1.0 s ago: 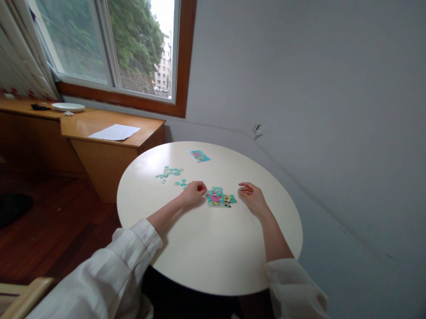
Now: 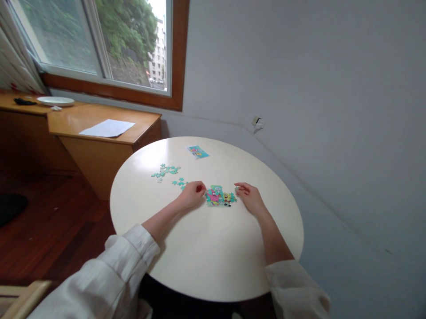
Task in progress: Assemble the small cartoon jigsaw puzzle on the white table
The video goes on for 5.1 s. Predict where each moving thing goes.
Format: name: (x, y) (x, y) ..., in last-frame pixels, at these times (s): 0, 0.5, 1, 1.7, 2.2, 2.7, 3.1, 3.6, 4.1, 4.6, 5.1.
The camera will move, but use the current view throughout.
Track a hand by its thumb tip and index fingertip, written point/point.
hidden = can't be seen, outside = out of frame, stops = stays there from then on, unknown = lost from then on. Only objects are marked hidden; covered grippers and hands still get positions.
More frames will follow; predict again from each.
partly assembled cartoon jigsaw: (219, 198) (219, 198) (220, 198) (218, 198) (218, 194) (214, 181) (212, 176) stops
pale green jigsaw piece: (237, 189) (235, 183) (235, 179) (233, 172) (230, 166) (222, 154) (223, 149) (226, 149) (224, 157) stops
left hand: (203, 191)/(205, 194) (213, 202)/(214, 189) (214, 209)/(216, 187) (210, 207)/(214, 188) (213, 203)/(216, 189) (213, 187)/(215, 175) (212, 181)/(212, 175) (217, 187)/(220, 180) stops
right hand: (236, 191)/(234, 186) (233, 189)/(233, 183) (233, 190)/(233, 185) (231, 190)/(231, 186) (232, 184)/(233, 185) (224, 170)/(226, 170) (224, 163)/(225, 164) (226, 164)/(226, 165) (225, 171)/(226, 175) stops

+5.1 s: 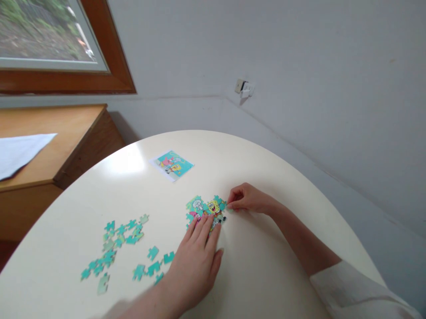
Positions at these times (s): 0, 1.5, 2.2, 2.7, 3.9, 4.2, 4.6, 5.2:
pale green jigsaw piece: (228, 206) (229, 208) (238, 206) stops
left hand: (220, 249)/(221, 227) (220, 249)/(221, 227) (220, 248)/(221, 227) (218, 259)/(229, 262) (230, 278)/(226, 279) (232, 281)/(226, 278) (238, 295)/(233, 293) (236, 296)/(232, 293)
right hand: (227, 207)/(231, 208) (229, 208)/(231, 207) (229, 180)/(230, 184) (200, 219)/(196, 199) (209, 207)/(204, 190) stops

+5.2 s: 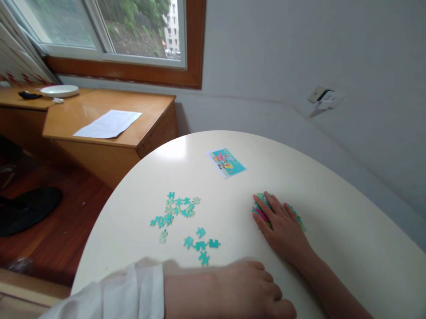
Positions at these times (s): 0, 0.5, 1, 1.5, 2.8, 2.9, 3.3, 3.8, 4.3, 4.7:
teal jigsaw piece: (214, 244) (214, 244) (226, 242) (226, 241) (254, 217) (253, 219) (252, 220) (250, 217) (250, 219) (251, 222)
left hand: (276, 318)/(272, 313) outside outside outside (254, 215)/(245, 226) stops
right hand: (256, 214)/(254, 197) (224, 260)/(213, 237) (231, 243)/(229, 242) (227, 239)/(231, 238) (257, 217)/(258, 217) (255, 220)/(255, 218) (259, 219)/(252, 217) (250, 224)/(245, 212) (250, 223)/(250, 219) (255, 218)/(249, 216)

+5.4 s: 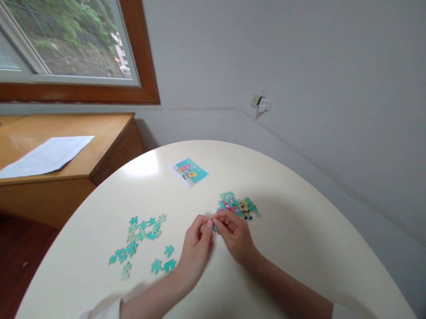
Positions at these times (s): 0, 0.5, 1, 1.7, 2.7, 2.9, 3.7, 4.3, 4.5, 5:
teal jigsaw piece: (214, 226) (216, 227) (216, 228) (217, 227) (217, 230) (218, 221) (222, 212) stops
right hand: (213, 221)/(211, 222) (260, 180)/(268, 200) (252, 187)/(259, 205) (219, 212)/(235, 226) (213, 224)/(208, 224) (217, 217)/(214, 215) (224, 206)/(218, 203) stops

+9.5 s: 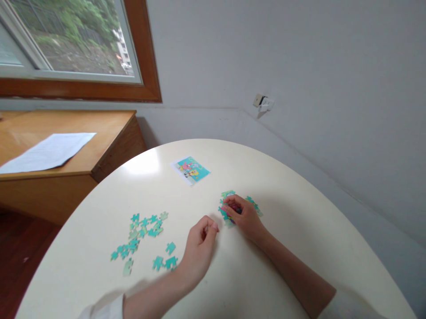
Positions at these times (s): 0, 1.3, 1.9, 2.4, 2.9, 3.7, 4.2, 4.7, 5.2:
teal jigsaw piece: (223, 207) (241, 194) (255, 200) (258, 204) (257, 206) (256, 207) (256, 206) hidden hidden
left hand: (218, 222)/(215, 235) (218, 223)/(214, 236) (218, 223)/(215, 236) (217, 223)/(215, 236) (219, 223)/(215, 236) (220, 223)/(215, 237) (220, 222)/(215, 237) (220, 223)/(215, 237) (226, 232)/(219, 249)
right hand: (224, 207)/(224, 206) (240, 193)/(238, 191) (256, 204)/(254, 201) (256, 205)/(259, 204) (255, 205)/(259, 204) (254, 205)/(260, 205) (259, 190)/(264, 197) (230, 203)/(232, 188) unknown

